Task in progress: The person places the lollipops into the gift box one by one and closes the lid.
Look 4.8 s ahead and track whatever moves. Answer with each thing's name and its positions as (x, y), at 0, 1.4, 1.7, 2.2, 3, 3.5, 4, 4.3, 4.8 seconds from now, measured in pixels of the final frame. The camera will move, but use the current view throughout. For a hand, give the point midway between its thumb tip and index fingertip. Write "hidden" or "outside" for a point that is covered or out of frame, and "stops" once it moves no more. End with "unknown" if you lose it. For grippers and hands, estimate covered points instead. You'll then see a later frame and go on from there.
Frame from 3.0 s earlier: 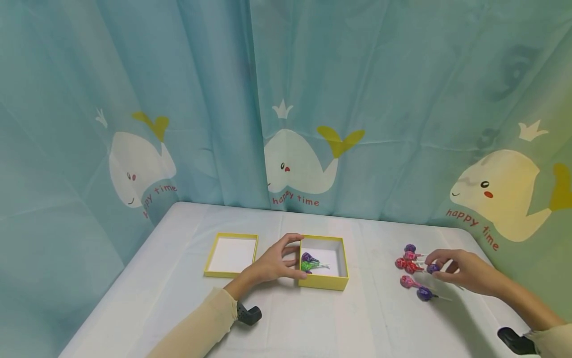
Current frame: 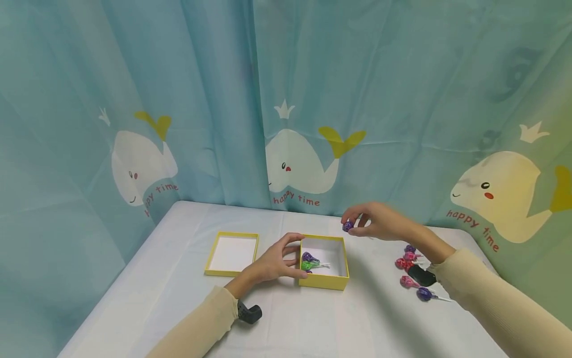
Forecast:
purple lollipop: (349, 226) (315, 248) (315, 249) (313, 249) stops
right hand: (345, 231) (314, 251) (314, 251) (311, 253) (309, 255) (310, 254) (314, 252) (321, 246) (332, 242)

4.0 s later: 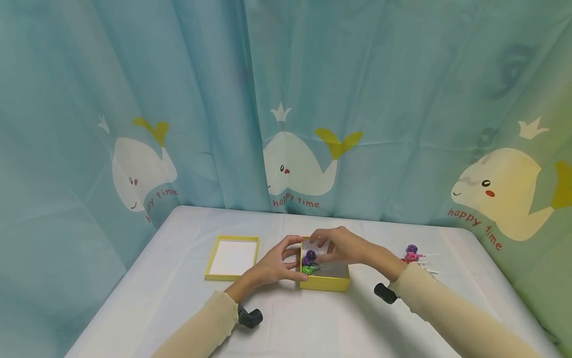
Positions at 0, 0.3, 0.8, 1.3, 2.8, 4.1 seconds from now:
right hand: (314, 254) (321, 247) (332, 244) (362, 241) (410, 257) (411, 260)

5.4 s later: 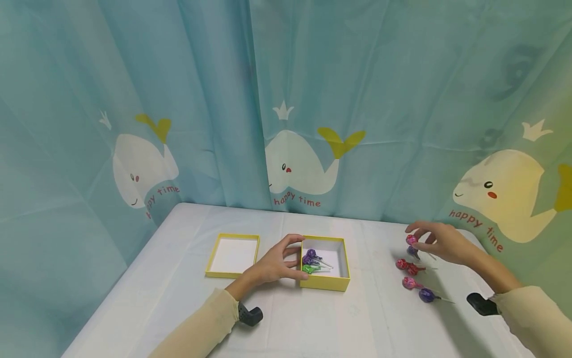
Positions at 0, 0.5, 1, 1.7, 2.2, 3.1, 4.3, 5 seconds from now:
pink lollipop: (412, 241) (410, 234) (400, 229) (373, 223) (349, 222) (320, 244) (309, 260) (309, 260)
right hand: (410, 243) (409, 238) (399, 234) (371, 226) (346, 226) (318, 248) (308, 263) (309, 264)

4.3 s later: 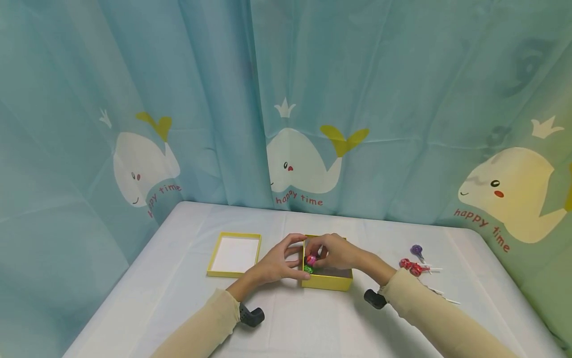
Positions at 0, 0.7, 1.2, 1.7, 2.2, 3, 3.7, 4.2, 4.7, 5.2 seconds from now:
right hand: (310, 263) (311, 264) (311, 264) (313, 263) (318, 258) (351, 242) (376, 239) (402, 239) (410, 244) (412, 249)

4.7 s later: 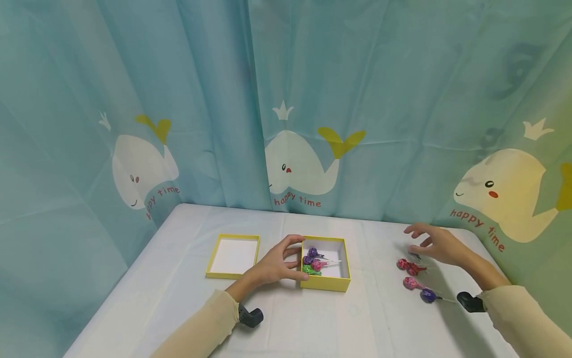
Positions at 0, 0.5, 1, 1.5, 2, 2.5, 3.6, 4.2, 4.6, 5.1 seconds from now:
purple lollipop: (413, 251) (413, 251) (413, 249) (413, 249) (413, 238) (404, 232) (363, 231) (335, 235) (323, 240) (315, 250)
right hand: (407, 244) (409, 250) (411, 254) (411, 254) (411, 243) (401, 237) (362, 238) (335, 240) (322, 247) (315, 257)

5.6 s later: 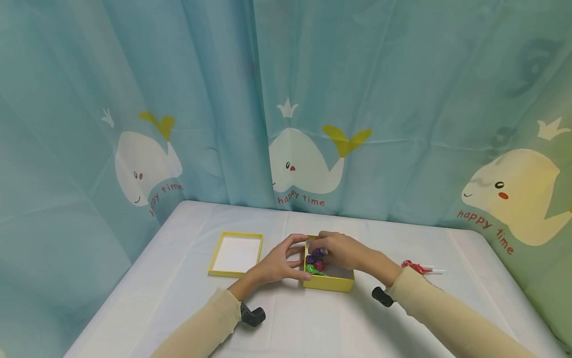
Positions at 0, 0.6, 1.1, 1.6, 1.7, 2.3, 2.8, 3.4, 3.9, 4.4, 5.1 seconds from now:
right hand: (316, 260) (314, 259) (313, 259) (314, 258) (314, 257) (323, 252) (351, 250) (387, 258) (407, 274) (425, 294) (430, 302)

